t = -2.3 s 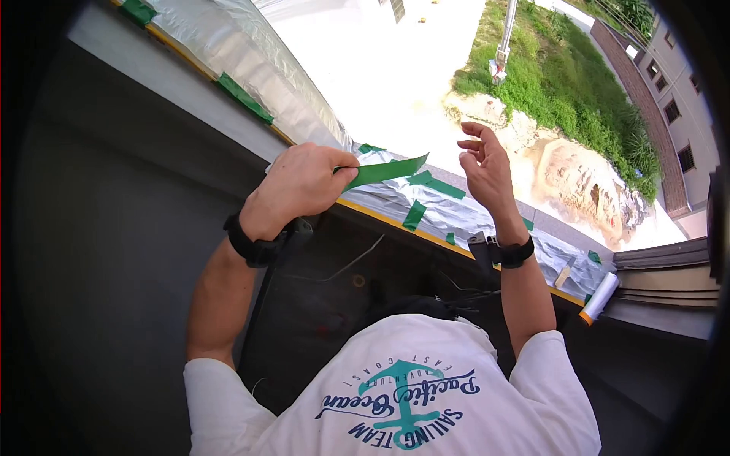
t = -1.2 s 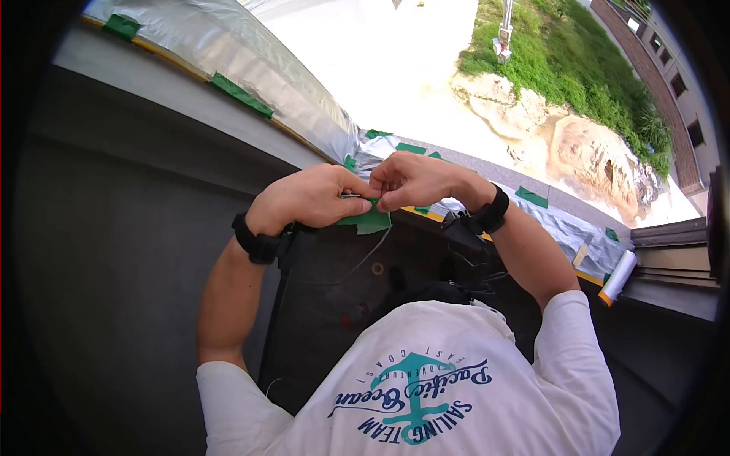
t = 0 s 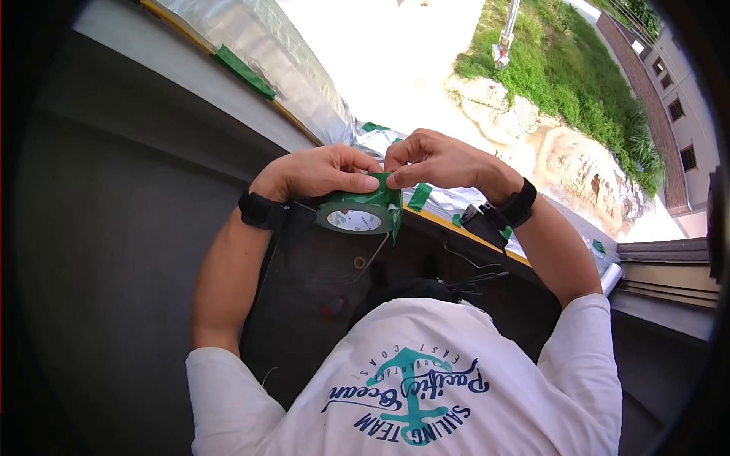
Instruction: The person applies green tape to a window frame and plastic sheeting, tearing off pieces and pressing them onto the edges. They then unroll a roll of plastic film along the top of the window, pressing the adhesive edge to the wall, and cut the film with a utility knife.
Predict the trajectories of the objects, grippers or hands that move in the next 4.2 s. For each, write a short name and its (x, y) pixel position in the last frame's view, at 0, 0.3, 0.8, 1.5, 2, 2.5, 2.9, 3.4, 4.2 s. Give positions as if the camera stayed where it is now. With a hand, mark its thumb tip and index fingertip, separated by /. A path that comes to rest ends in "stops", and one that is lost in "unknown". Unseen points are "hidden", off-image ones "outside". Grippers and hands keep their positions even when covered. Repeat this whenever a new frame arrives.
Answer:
green tape roll: (357, 212) (357, 192) (346, 193) (325, 208) (335, 199) (340, 150) hidden hidden (383, 190)
strip of green tape: hidden hidden hidden (386, 187) (392, 180) (423, 182) hidden hidden hidden
left hand: (377, 188)/(383, 193) (365, 158)/(379, 159) (340, 184)/(352, 181) (348, 200)/(351, 193) (356, 194)/(355, 184) (389, 176)/(389, 168) (429, 176)/(428, 175) (468, 185)/(464, 185) (399, 170)/(404, 170)
right hand: (392, 183)/(396, 187) (376, 156)/(383, 161) (392, 177)/(384, 214) (424, 173)/(442, 183) (435, 178)/(437, 160) (421, 185)/(422, 154) (434, 185)/(441, 188) (477, 198)/(482, 198) (521, 181)/(532, 183)

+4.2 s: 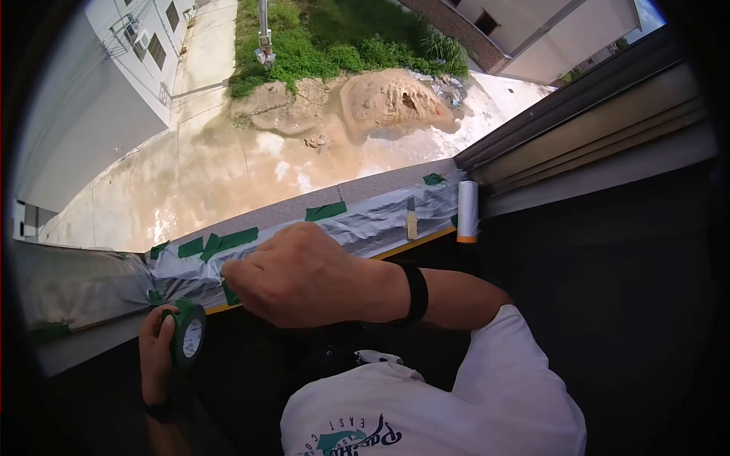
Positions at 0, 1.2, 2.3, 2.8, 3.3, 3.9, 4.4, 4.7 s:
green tape roll: (188, 334) (297, 256) hidden (303, 259) stops
strip of green tape: hidden (381, 299) (208, 371) (152, 431) (154, 414) (150, 437) (175, 431) (185, 417)
left hand: (176, 321)/(181, 313) (318, 290)/(323, 253) (215, 390)/(216, 380) (158, 447)/(158, 439) (166, 434)/(162, 426) (151, 440)/(148, 433) (176, 452)/(170, 446) (196, 433)/(189, 426)
right hand: (245, 284)/(255, 279) (380, 287)/(381, 289) (213, 364)/(193, 337) (158, 416)/(129, 408) (133, 386)/(128, 375) (151, 338)/(150, 334) (157, 369)/(171, 407) (175, 399)/(178, 398)

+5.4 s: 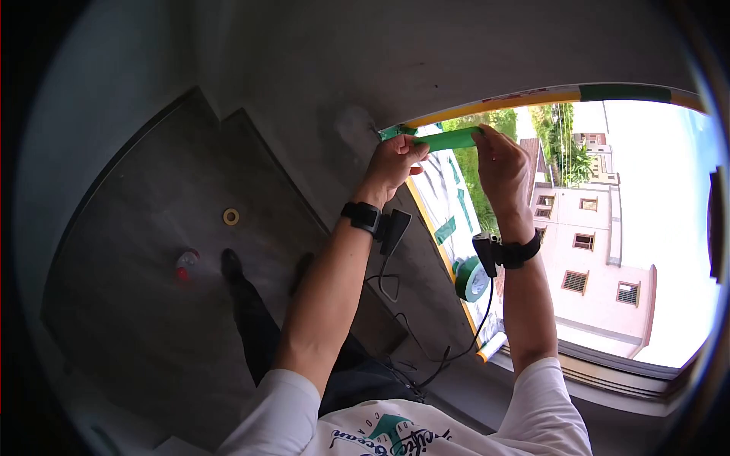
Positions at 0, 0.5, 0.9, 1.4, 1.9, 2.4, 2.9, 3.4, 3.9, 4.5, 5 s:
strip of green tape: (447, 140) (441, 126) (442, 121) (440, 121) (439, 120) (440, 119) (439, 121) (435, 123) (439, 122) (433, 126) (448, 122)
left hand: (430, 145)/(427, 145) (422, 129)/(418, 130) (419, 124)/(418, 127) (419, 123)/(417, 127) (419, 122)/(419, 128) (419, 120)/(415, 126) (418, 122)/(415, 126) (409, 134)/(409, 138) (414, 146)/(417, 116) (412, 152)/(417, 127) (431, 132)/(427, 123)
right hand: (480, 135)/(479, 130) (465, 124)/(476, 117) (464, 118)/(473, 113) (466, 111)/(474, 105) (465, 109)/(477, 103) (464, 104)/(483, 102) (467, 105)/(488, 122) (452, 109)/(469, 117) (427, 117)/(440, 119) (440, 120)/(458, 130) (457, 141)/(472, 134)

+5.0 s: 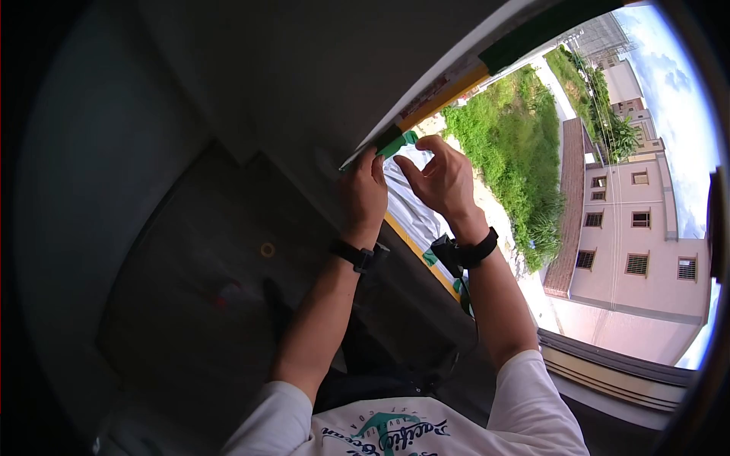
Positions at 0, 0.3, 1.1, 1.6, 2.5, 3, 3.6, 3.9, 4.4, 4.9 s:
strip of green tape: (390, 142) (383, 141) (374, 140) (365, 140) (367, 141) (377, 131) (381, 138) stops
left hand: (381, 156)/(376, 148) (386, 151)/(382, 143) (390, 149)/(380, 152) (386, 148)/(376, 152) (414, 134)/(388, 145) (421, 128)/(392, 140) (254, 289)/(243, 282) (195, 297)/(196, 293) (256, 260)/(255, 261) (340, 301)/(331, 290)
right hand: (400, 162)/(419, 148) (403, 152)/(409, 138) (412, 133)/(427, 139) (410, 154)/(406, 156) (386, 160)/(383, 155) (397, 153)/(396, 149) (399, 136)/(397, 148) (400, 150)/(402, 160) (469, 345)/(461, 357) (510, 376)/(502, 382)

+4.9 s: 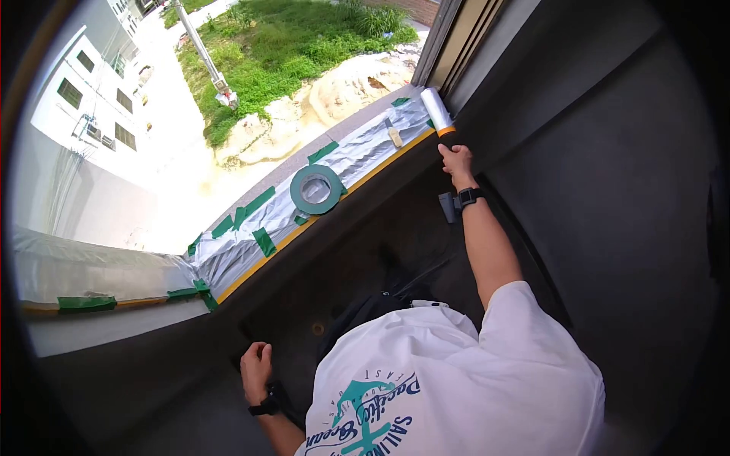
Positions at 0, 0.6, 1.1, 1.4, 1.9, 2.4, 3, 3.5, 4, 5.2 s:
plastic film roll with orange tape edge: (437, 112) (439, 110) (441, 107) (437, 136) (375, 207) (281, 219) (291, 233) (300, 242) (307, 246) (244, 204)
left hand: (267, 345)/(265, 346) (333, 281)/(324, 281) (362, 219)/(351, 214) (412, 139)/(399, 119) (390, 207)/(368, 183) (316, 220)/(262, 210) (320, 229)/(267, 217) (278, 229)/(297, 204) (256, 240)/(323, 206) (217, 191)/(215, 174)
right hand: (437, 144)/(448, 149) (437, 126)/(446, 131) (453, 120)/(453, 123) (463, 148)/(452, 116) (410, 189)/(369, 146) (305, 208)/(300, 195) (308, 194)/(312, 199) (310, 182)/(302, 192) (335, 208)/(302, 194) (276, 208)/(262, 168)

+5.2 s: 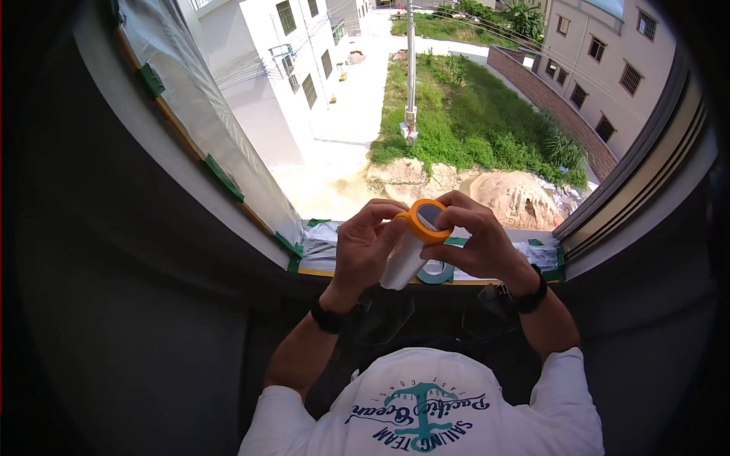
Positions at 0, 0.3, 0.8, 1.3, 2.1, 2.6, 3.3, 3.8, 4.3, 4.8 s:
plastic film roll with orange tape edge: (413, 243) (403, 222) outside hidden hidden hidden hidden hidden hidden hidden
left hand: (403, 223)/(408, 213) (394, 180)/(396, 176) outside unknown
right hand: (425, 258)/(435, 233) (420, 234)/(427, 197) outside unknown

